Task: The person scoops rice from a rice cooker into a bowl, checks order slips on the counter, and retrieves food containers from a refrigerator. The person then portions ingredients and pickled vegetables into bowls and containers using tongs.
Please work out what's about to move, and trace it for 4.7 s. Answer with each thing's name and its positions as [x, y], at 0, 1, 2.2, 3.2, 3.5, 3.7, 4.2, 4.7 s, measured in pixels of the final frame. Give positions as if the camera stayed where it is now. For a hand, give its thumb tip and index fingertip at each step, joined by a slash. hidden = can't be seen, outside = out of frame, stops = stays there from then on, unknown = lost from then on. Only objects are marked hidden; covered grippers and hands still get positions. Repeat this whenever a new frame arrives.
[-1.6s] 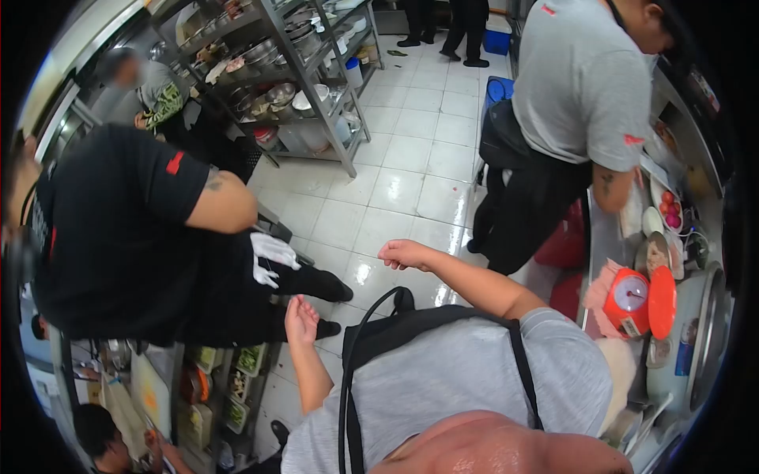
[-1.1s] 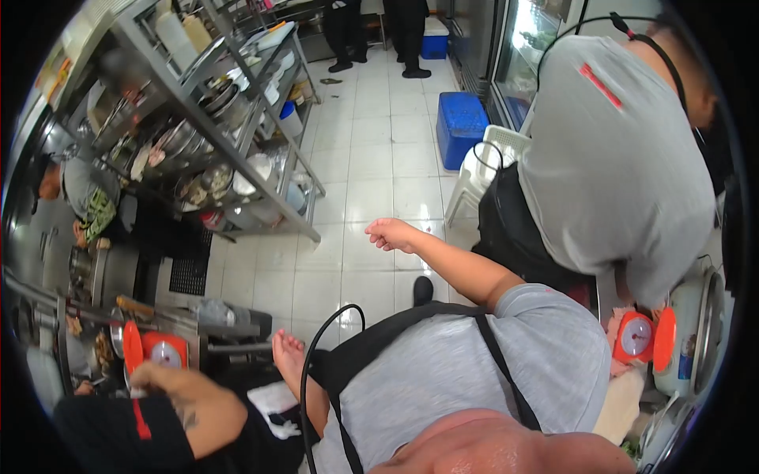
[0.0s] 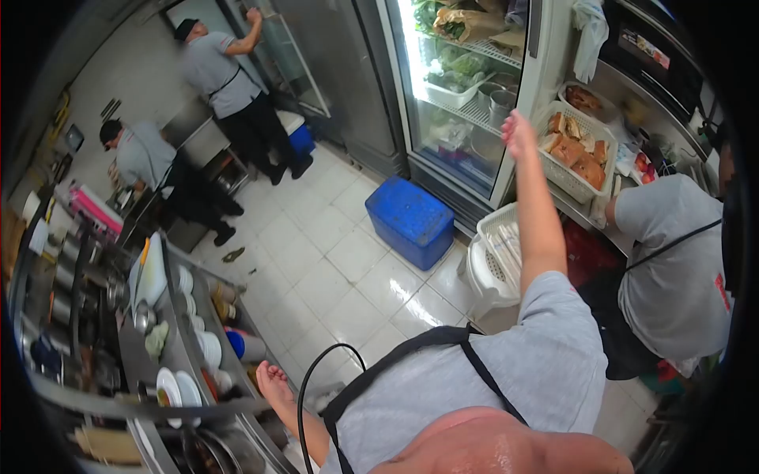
glass refrigerator door: [463, 89] [436, 110] [321, 38] [311, 32] [312, 37] [315, 35] [310, 48] [311, 44]
left hand: [261, 365]/[265, 364] [326, 176]/[328, 179] [276, 75]/[250, 76] [248, 44]/[224, 60] [226, 54]/[211, 67] [224, 53]/[213, 64] [218, 61]/[207, 70] [214, 64]/[206, 73]
right hand: [513, 110]/[509, 118] [496, 82]/[508, 81] [506, 193]/[509, 192] [534, 184]/[534, 184] [500, 84]/[504, 80] outside unknown

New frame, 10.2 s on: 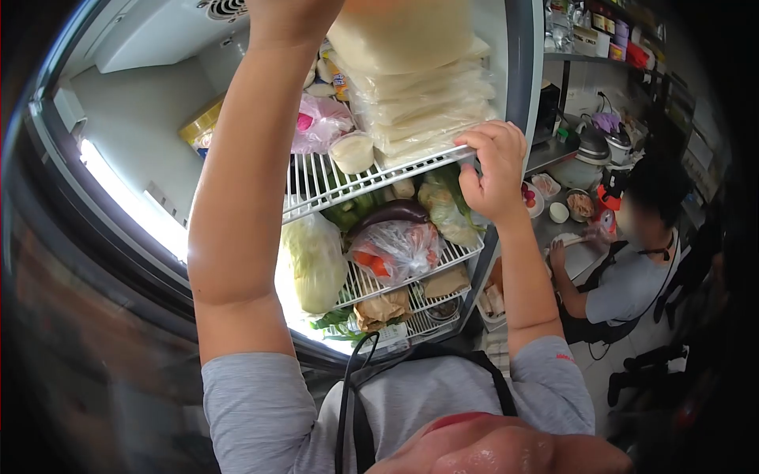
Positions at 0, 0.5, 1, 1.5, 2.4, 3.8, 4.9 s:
translucent container with orange lid: [401, 30] [527, 72] [551, 74] [551, 67] [595, 118] [616, 146] [590, 110]
left hand: outside [600, 79]/outside [236, 101]/[215, 97] [283, 84]/[275, 78] [270, 85]/[256, 79] [319, 22]/[312, 15] [250, 67]/[233, 52]
right hand: [475, 163]/[465, 141] [471, 133]/[603, 142] [484, 128]/[595, 153] [493, 108]/[600, 121] [550, 156]/[593, 142] [570, 204]/[604, 187] [574, 191]/[592, 142]

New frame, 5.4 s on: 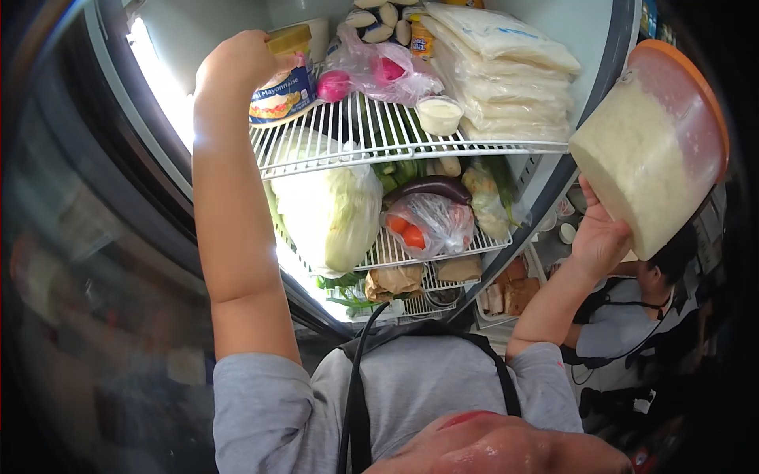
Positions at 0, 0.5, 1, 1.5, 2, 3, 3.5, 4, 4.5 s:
translucent container with orange lid: [652, 145] [660, 172] [648, 151] [649, 178] [634, 144] [555, 123] [295, 103] [266, 85] [282, 99]
mayonnaise tub with gold lid: [282, 81] [324, 87] [374, 81] stops
white paper tub of pale food: [315, 38] [315, 38] [315, 38] [317, 24] [292, 62] [124, 95] hidden hidden hidden
left hand: [298, 65]/[268, 46] [358, 35]/[308, 19] outside [305, 45]/[304, 19] [304, 35]/[303, 26] unknown
right hand: [628, 227]/[644, 178] [633, 248]/[652, 207] [627, 229]/[637, 188] [613, 259]/[634, 229] [610, 238]/[627, 191] [530, 251]/[558, 178] [299, 203]/[414, 101] [259, 177]/[278, 138] [271, 107]/[279, 91]

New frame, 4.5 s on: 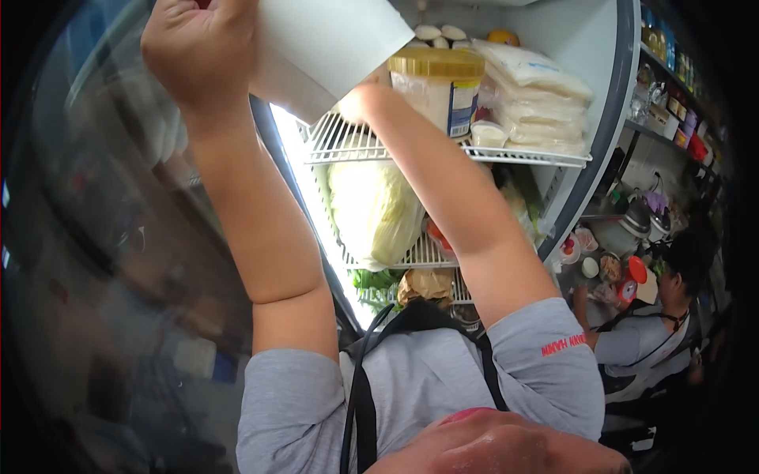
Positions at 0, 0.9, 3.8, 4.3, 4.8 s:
mayonnaise tub with gold lid: [439, 92] [363, 103] hidden hidden hidden
white paper tub of pale food: [326, 53] [332, 65] hidden [414, 368] [471, 390]
left hand: outside outside/[241, 6] [313, 127]/[290, 102] [411, 411]/[388, 394] [476, 415]/[472, 413]
right hand: [347, 105]/[353, 95] [359, 78]/[354, 59] [548, 242]/[576, 229] [502, 361]/[505, 323] [502, 389]/[476, 390]

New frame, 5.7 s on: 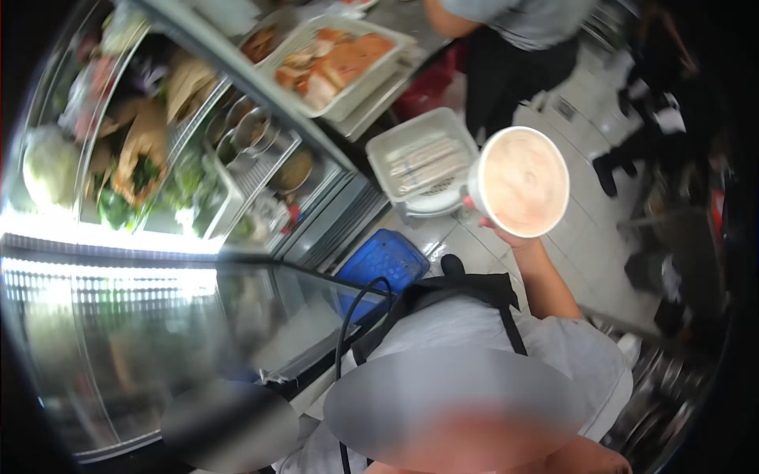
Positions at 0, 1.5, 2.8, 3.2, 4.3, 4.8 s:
white paper tub of pale food: [519, 181] [662, 83] outside outside outside outside
left hand: [154, 447]/[143, 459] [618, 57]/[615, 52] outside outside outside outside
right hand: [539, 180]/[498, 165] [670, 90]/[657, 77] outside outside outside outside

